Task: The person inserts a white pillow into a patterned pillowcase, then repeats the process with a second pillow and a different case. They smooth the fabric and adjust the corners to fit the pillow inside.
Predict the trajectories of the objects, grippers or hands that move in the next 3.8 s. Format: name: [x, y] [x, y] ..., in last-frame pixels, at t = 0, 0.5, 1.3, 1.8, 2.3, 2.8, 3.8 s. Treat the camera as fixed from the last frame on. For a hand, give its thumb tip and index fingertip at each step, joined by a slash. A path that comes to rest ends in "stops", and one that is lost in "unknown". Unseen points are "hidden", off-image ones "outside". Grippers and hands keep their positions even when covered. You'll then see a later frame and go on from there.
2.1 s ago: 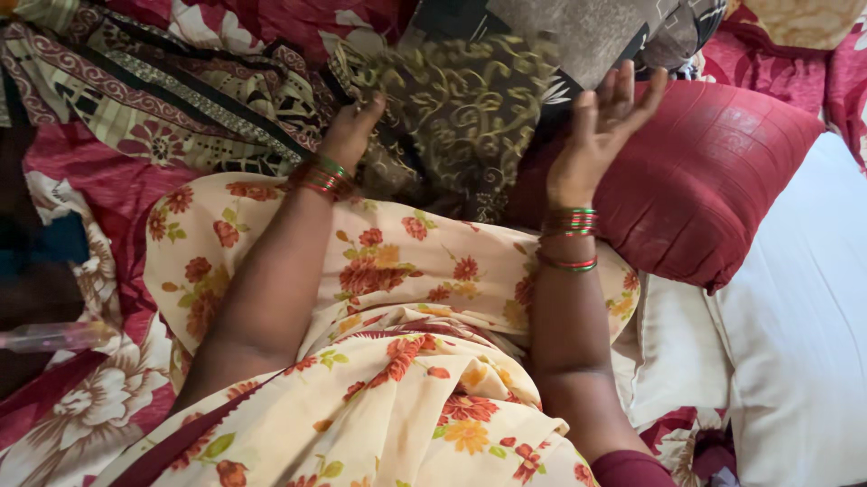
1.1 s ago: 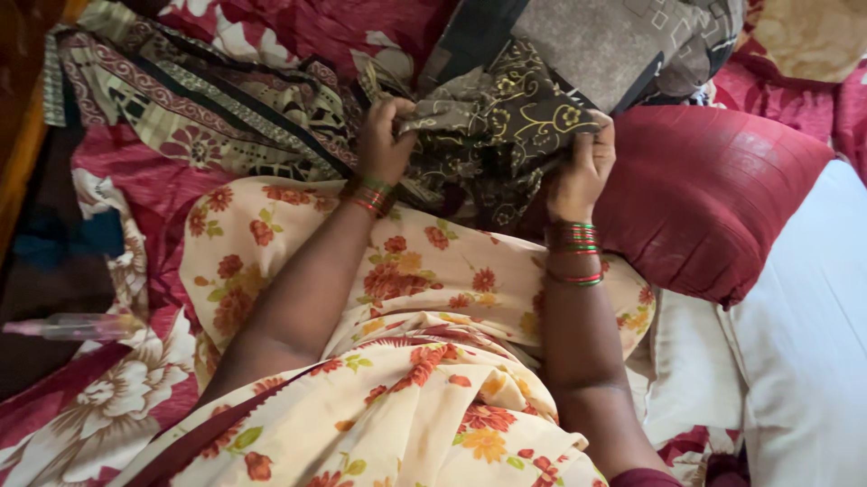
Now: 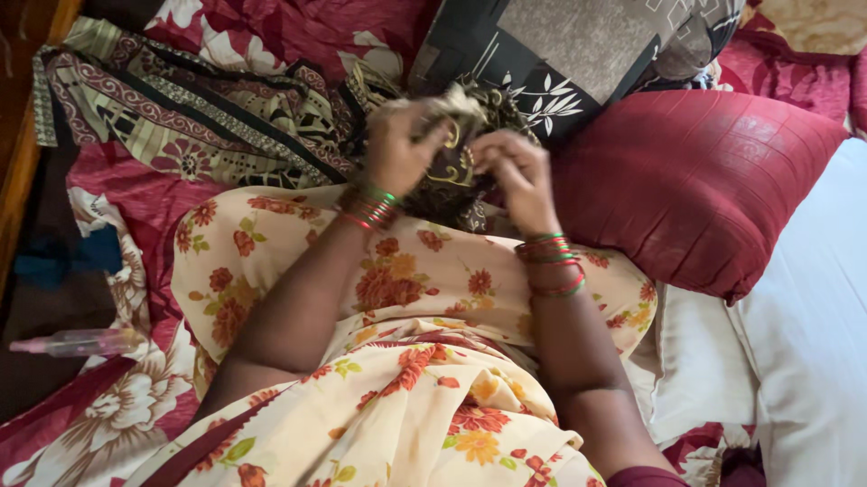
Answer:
dark pillowcase with gold vine pattern: [461, 149] [510, 144] [499, 140] [506, 147] [486, 156] [482, 133] [506, 125]
left hand: [451, 130]/[455, 111] [519, 210]/[556, 188] [491, 168]/[489, 92] [487, 165]/[501, 121] [470, 142]/[477, 133] [416, 95]/[422, 81] [504, 183]/[512, 159]
right hand: [493, 153]/[480, 146] [511, 160]/[523, 122] [506, 166]/[500, 148] [508, 140]/[509, 123] [492, 162]/[492, 135] [585, 126]/[574, 122] [472, 166]/[467, 158]

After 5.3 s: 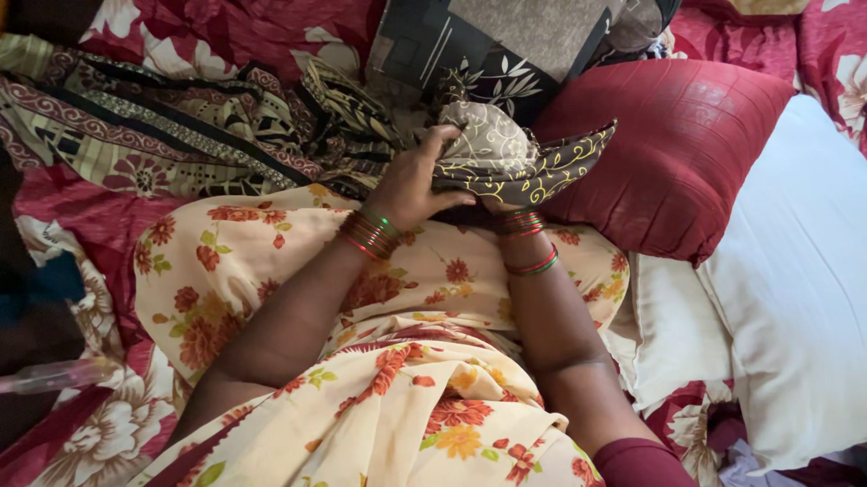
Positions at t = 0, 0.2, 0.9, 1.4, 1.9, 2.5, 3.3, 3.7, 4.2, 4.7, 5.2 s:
dark pillowcase with gold vine pattern: [504, 162] [499, 161] [473, 132] [364, 110] [286, 81] [301, 85] [379, 100] [332, 83] [326, 95] [405, 74] [425, 74]
left hand: [464, 191]/[453, 123] [450, 183]/[446, 106] [402, 134]/[410, 119] [315, 93]/[343, 90] [310, 121]/[315, 84] [210, 71]/[244, 39] [311, 61]/[298, 61] [343, 84]/[314, 50] [368, 135]/[344, 109] [335, 95]/[340, 93] [430, 190]/[416, 157]
right hand: [470, 142]/[473, 109] [471, 141]/[475, 109] [446, 154]/[442, 163] [394, 124]/[399, 126] [314, 23]/outside [402, 148]/[409, 120] [508, 60]/[508, 28] [456, 98]/[461, 58] [423, 153]/[432, 115] [552, 65]/[556, 48] [537, 78]/[534, 48]

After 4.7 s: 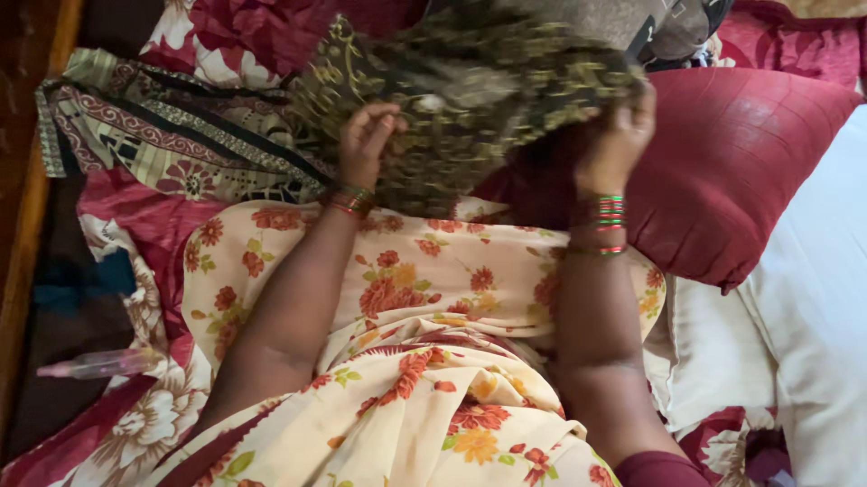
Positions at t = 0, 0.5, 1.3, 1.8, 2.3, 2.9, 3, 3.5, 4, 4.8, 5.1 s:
dark pillowcase with gold vine pattern: [461, 101] [481, 102] [478, 103] outside [306, 88] stops
dark red cushion: [718, 169] [718, 169] [718, 169] [718, 169] [718, 169] [718, 169] [718, 169] [711, 189] [610, 142] [574, 44] [570, 45]
left hand: [388, 120]/[393, 118] [479, 215]/[464, 180] [303, 85]/[315, 45] [148, 36]/[133, 6] [303, 147]/[301, 126] [575, 257]/[615, 201] [591, 266]/[632, 208] [565, 198]/[544, 171] [489, 169]/[511, 169] [408, 125]/[415, 103] [424, 141]/[422, 125]
right hand: [611, 91]/[616, 74] [598, 107]/[596, 76] [672, 112]/[663, 87] [583, 63]/[603, 5] [469, 178]/[461, 154] [749, 236]/[818, 222] [758, 253]/[851, 253] [716, 216]/[782, 189] [592, 198]/[573, 177] [555, 132]/[612, 81] [547, 124]/[601, 68]

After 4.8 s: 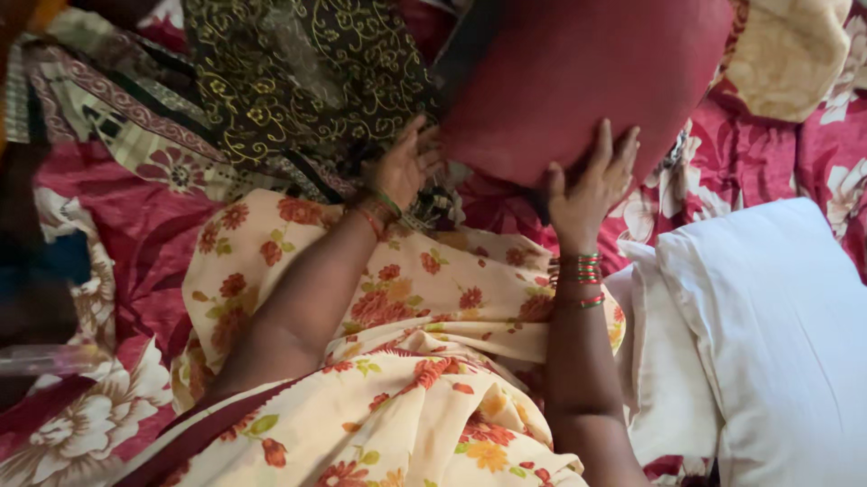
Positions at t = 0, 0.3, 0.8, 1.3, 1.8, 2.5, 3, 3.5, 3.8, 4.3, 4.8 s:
dark pillowcase with gold vine pattern: [309, 74] [309, 74] [309, 74] [309, 74] [305, 39] [353, 68] [376, 114] [369, 124] [376, 118] [363, 116] [371, 115]
dark red cushion: [585, 84] [578, 87] [558, 92] [565, 67] [584, 52] [576, 74] [609, 83] [530, 156] [535, 155] [523, 144] [521, 161]
left hand: [415, 134]/[422, 117] [420, 155]/[419, 140] [424, 242]/[413, 229] [414, 159]/[410, 125] [371, 114]/[372, 90] [423, 149]/[426, 127] [440, 197]/[439, 194] [413, 176]/[426, 165] [398, 129]/[399, 105] [368, 92]/[353, 75] [360, 52]/[354, 44]
right hand: [554, 161]/[608, 123] [544, 154]/[597, 112] [526, 152]/[566, 102] [521, 137]/[565, 91] [515, 130]/[563, 92] [469, 144]/[463, 122] [617, 146]/[620, 133] [460, 246]/[462, 241] [525, 156]/[532, 135] [528, 141]/[531, 133] [628, 119]/[649, 115]

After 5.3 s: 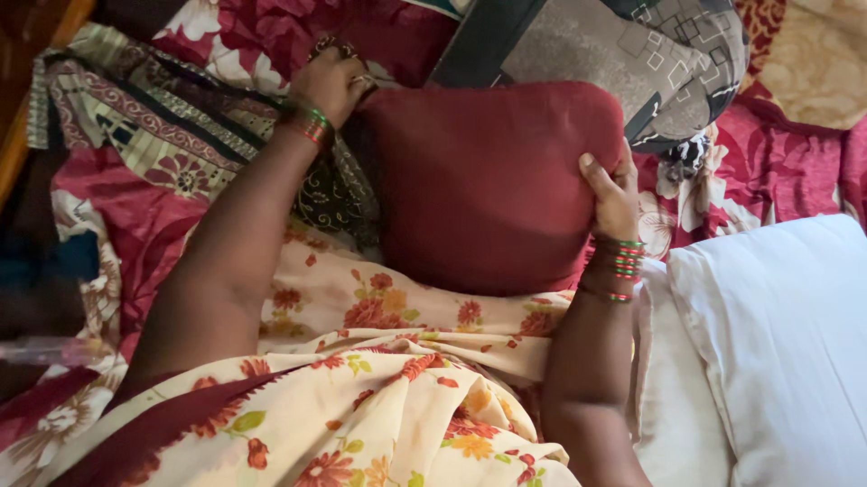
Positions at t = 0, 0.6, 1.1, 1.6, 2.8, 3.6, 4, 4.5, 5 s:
dark pillowcase with gold vine pattern: [336, 156] [419, 99] [405, 115] [425, 79] [481, 128] [491, 134] [495, 148] [486, 156] [576, 133]
dark red cushion: [490, 187] [497, 207] [520, 200] [471, 215] [487, 223] [478, 225] [501, 243] [504, 245] [508, 223]
left hand: [365, 81]/[364, 72] [443, 49]/[430, 41] [412, 30]/[398, 28] [458, 54]/[442, 49] [449, 150]/[457, 140] [398, 185]/[391, 170] [409, 195]/[402, 187] [404, 228]/[403, 189] [477, 177]/[472, 123]
right hand: [586, 160]/[599, 126] [585, 195]/[616, 167] [628, 197]/[649, 174] [545, 197]/[558, 169] [579, 177]/[588, 137] [562, 204]/[583, 182] [411, 233]/[433, 196] [443, 179]/[461, 162] [600, 149]/[620, 123]

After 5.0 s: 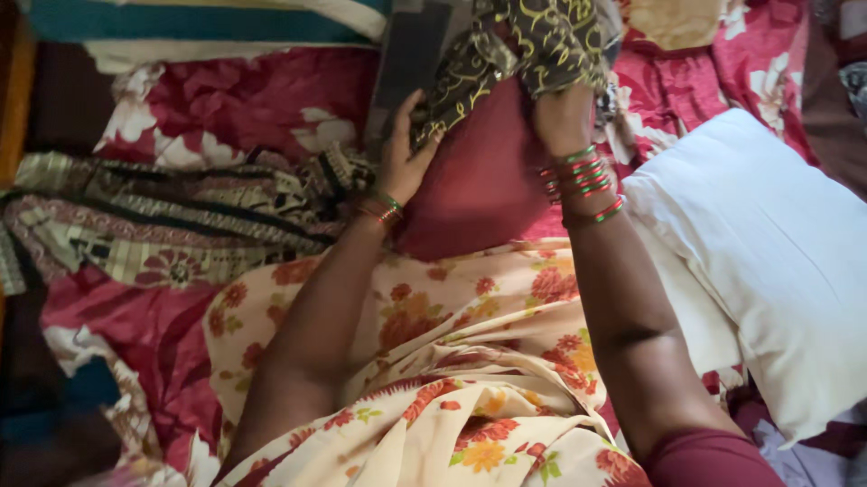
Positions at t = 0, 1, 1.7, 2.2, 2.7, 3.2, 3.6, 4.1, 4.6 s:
dark pillowcase with gold vine pattern: [515, 57] [504, 55] [523, 49] [513, 79] [497, 79] [477, 79] [431, 63] [384, 71] [398, 93]
dark red cushion: [485, 169] [575, 163] [556, 172] [550, 189] [525, 197] [463, 221] [436, 214] [419, 213] [421, 218]
left hand: [441, 137]/[418, 90] [477, 209]/[484, 199] [501, 115]/[502, 81] [507, 134]/[501, 133] [510, 127]/[516, 97] [453, 100]/[464, 76] [405, 75]/[407, 68] [370, 88]/[369, 76] [388, 101]/[393, 98]
right hand: [541, 68]/[550, 37] [531, 64]/[527, 60] [535, 110]/[545, 79] [544, 141]/[545, 108] [569, 141]/[600, 120] [476, 195]/[499, 126] [424, 198]/[448, 108] [389, 204]/[387, 141] [396, 235]/[364, 163]

